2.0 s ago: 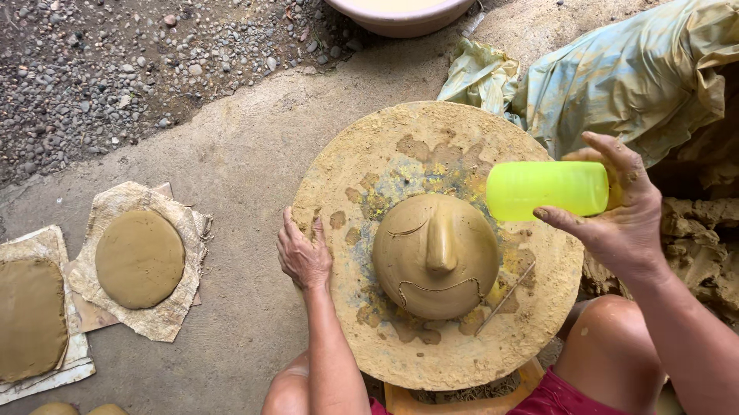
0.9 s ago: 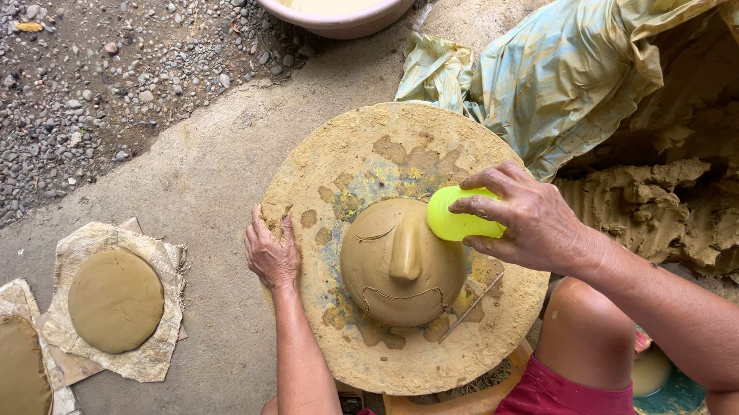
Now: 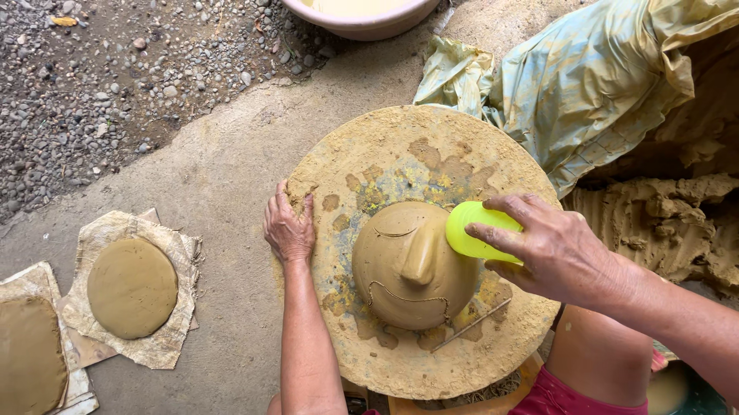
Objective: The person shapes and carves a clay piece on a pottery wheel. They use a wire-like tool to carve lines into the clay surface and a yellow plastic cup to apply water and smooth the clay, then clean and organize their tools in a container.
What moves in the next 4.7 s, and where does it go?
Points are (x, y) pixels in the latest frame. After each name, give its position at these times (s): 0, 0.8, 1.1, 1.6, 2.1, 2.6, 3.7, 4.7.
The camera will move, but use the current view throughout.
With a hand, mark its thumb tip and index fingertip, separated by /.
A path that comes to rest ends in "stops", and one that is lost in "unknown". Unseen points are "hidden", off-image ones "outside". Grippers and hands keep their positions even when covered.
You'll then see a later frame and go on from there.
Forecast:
yellow-green plastic cup: (484, 231) (477, 239) (477, 243) (482, 247) (483, 251) (481, 258) (497, 387) (490, 389)
round pottery wheel: (418, 251) (412, 252) (410, 252) (408, 253) (408, 253) (405, 254) (427, 239) (433, 252)
domed clay face: (415, 265) (410, 269) (409, 270) (408, 272) (408, 275) (404, 277) (430, 264) (443, 327)
left hand: (315, 194)/(280, 180) (319, 186)/(284, 171) (320, 185)/(285, 169) (321, 184)/(287, 168) (323, 181)/(287, 164) (325, 179)/(292, 161) (318, 247)/(281, 239) outside/(467, 369)
right hand: (492, 269)/(470, 229) (487, 272)/(460, 228) (488, 277)/(462, 230) (492, 275)/(470, 231) (491, 290)/(474, 242) (489, 292)/(465, 242) (500, 404)/(502, 358) (501, 401)/(497, 350)

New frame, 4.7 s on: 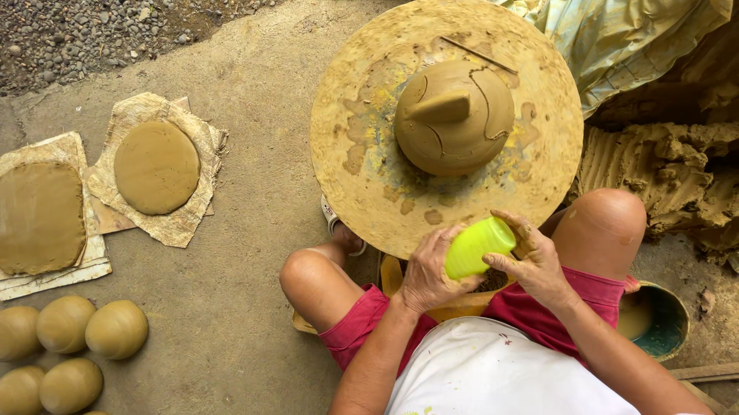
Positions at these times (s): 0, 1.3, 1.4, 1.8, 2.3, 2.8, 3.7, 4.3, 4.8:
yellow-green plastic cup: (479, 248) (345, 188) (345, 190) (351, 188) (349, 190) (352, 187) (497, 254) (495, 278) (502, 274)
domed clay face: (454, 118) (454, 118) (454, 118) (454, 118) (454, 118) (454, 118) (454, 118) (454, 118) (454, 141)
left hand: (480, 275)/(461, 227) (367, 193)/(326, 194) (368, 194)/(326, 195) (381, 207)/(360, 182) (371, 200)/(333, 190) (374, 193)/(332, 192) (476, 279)/(458, 224) (463, 259)/(464, 255) (417, 244)/(367, 229)
right hand: (488, 257)/(492, 216) (487, 171)/(483, 131) (483, 179)/(479, 137) (498, 160)/(491, 109) (495, 155)/(490, 118) (484, 176)/(488, 137) (502, 268)/(513, 236) (519, 276)/(510, 246) (516, 288)/(520, 240)

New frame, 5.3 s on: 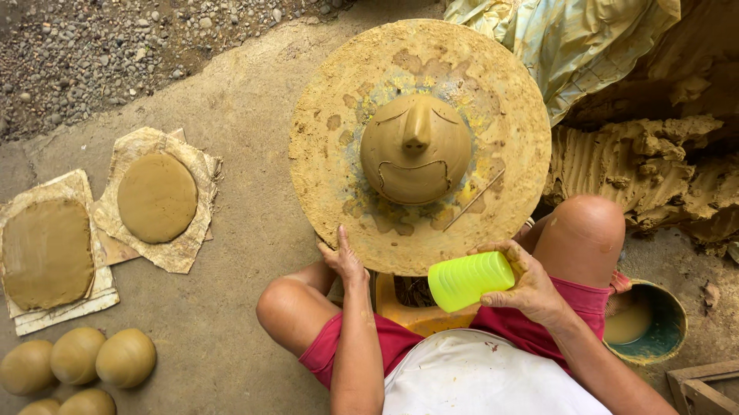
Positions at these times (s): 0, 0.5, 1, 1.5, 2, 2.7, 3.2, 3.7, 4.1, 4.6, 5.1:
yellow-green plastic cup: (471, 280) (561, 152) (541, 128) (548, 127) (541, 127) (548, 127) (562, 120) (384, 89) (339, 115) (343, 114) (343, 121)
round pottery wheel: (420, 148) (416, 169) (423, 150) (419, 125) (426, 124) (426, 127) (413, 157) (421, 160) stops
domed clay face: (416, 149) (409, 167) (416, 158) (416, 158) (421, 143) (420, 119) (404, 139) (391, 128) stops
left hand: (342, 227)/(323, 231) (337, 247)/(299, 247) (330, 183)/(310, 152) (353, 144)/(348, 130) (382, 171)/(373, 131) (383, 156)/(368, 128) (350, 155)/(345, 135) (355, 173)/(327, 130) stops
right hand: (484, 300)/(483, 251) (546, 168)/(590, 128) (527, 143)/(565, 98) (536, 147)/(577, 100) (533, 141)/(572, 99) (542, 146)/(578, 100) (560, 135)/(590, 110) (392, 124)/(368, 64) (351, 140)/(312, 107) (352, 140)/(318, 105) (358, 145)/(320, 107)

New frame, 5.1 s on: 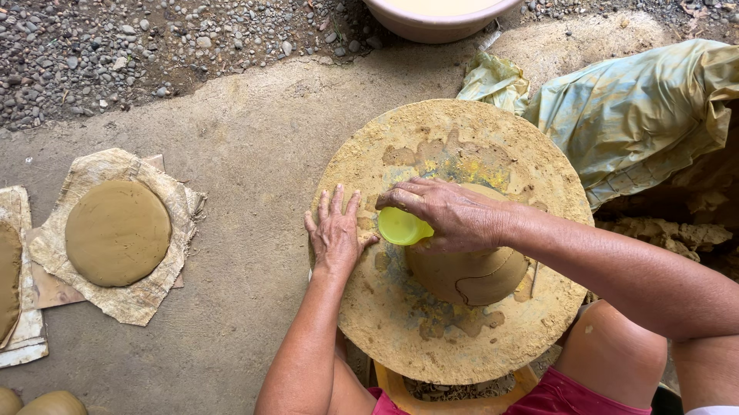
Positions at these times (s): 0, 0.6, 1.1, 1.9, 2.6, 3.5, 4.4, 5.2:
yellow-green plastic cup: (405, 224) (406, 228) (629, 154) (634, 242) (606, 233) (545, 214) (542, 219) (539, 219)
left hand: (379, 243)/(356, 192) (380, 245)/(355, 193) (400, 244)/(371, 197) (415, 306)/(365, 277) (393, 296)/(359, 260) (360, 261)/(336, 242) (356, 257)/(334, 239) (356, 257)/(333, 238)
right hand: (419, 251)/(381, 205) (420, 256)/(378, 210) (643, 169)/(670, 113) (654, 240)/(646, 224) (613, 239)/(638, 214) (534, 238)/(559, 190) (533, 241)/(555, 193) (531, 243)/(555, 195)

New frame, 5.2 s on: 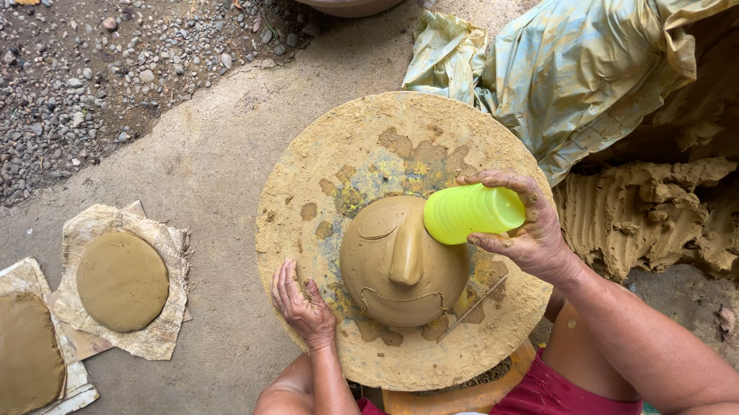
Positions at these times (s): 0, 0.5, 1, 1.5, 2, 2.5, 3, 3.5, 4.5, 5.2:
yellow-green plastic cup: (473, 214) (473, 214) (475, 212) (546, 161) (550, 154) (539, 152) (589, 168) outside (316, 389) (279, 350)
round pottery wheel: (404, 242) (406, 242) (407, 242) (410, 240) (413, 245) (412, 244) (412, 244) (412, 244) (427, 215) (433, 212)
left hand: (310, 277)/(290, 260) (312, 276)/(293, 259) (312, 274)/(292, 257) (310, 274)/(292, 256) (336, 308)/(344, 250) (370, 260)/(356, 253) (313, 306)/(311, 297) outside (330, 375)/(299, 381) (297, 351)/(271, 340)
right hand: (471, 241)/(485, 186) (471, 242)/(484, 186) (470, 242)/(484, 185) (540, 178)/(593, 129) (536, 163)/(586, 121) (524, 160)/(569, 120) (575, 178)/(632, 137) outside (495, 391)/(479, 345) (498, 406)/(483, 353)

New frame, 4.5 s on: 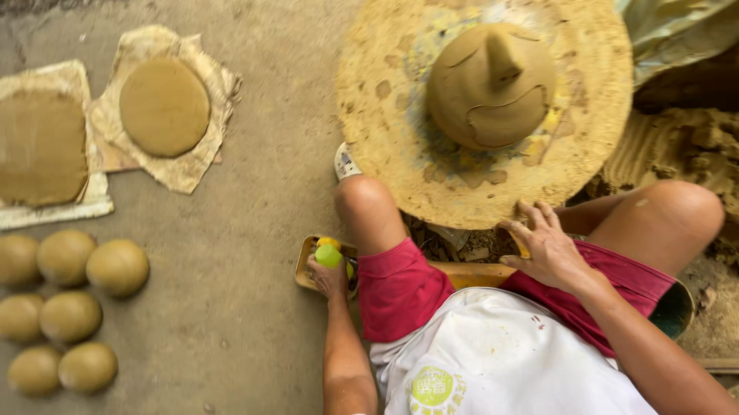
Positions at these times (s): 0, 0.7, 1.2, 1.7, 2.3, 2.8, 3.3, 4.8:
yellow-green plastic cup: (328, 256) (305, 225) (310, 215) stops
round pottery wheel: (485, 92) (490, 97) (478, 90) (474, 78) (476, 87) stops
thin wire-like carving stick: (542, 126) (542, 126) (542, 126) (542, 126) (590, 126) (563, 133) (553, 135) hidden
left hand: (341, 253)/(311, 251) (310, 233)/(289, 216) (281, 224)/(268, 220) (468, 251)/(460, 201) (454, 249)/(434, 202) (461, 235)/(434, 202) (474, 250)/(452, 217) (268, 248)/(258, 241)
right hand: (506, 263)/(502, 222) (507, 275)/(503, 231) (489, 262)/(487, 221) (560, 155)/(533, 126) (539, 169)/(534, 157) (524, 181)/(513, 162) (537, 172)/(523, 153) (550, 155)/(550, 148)

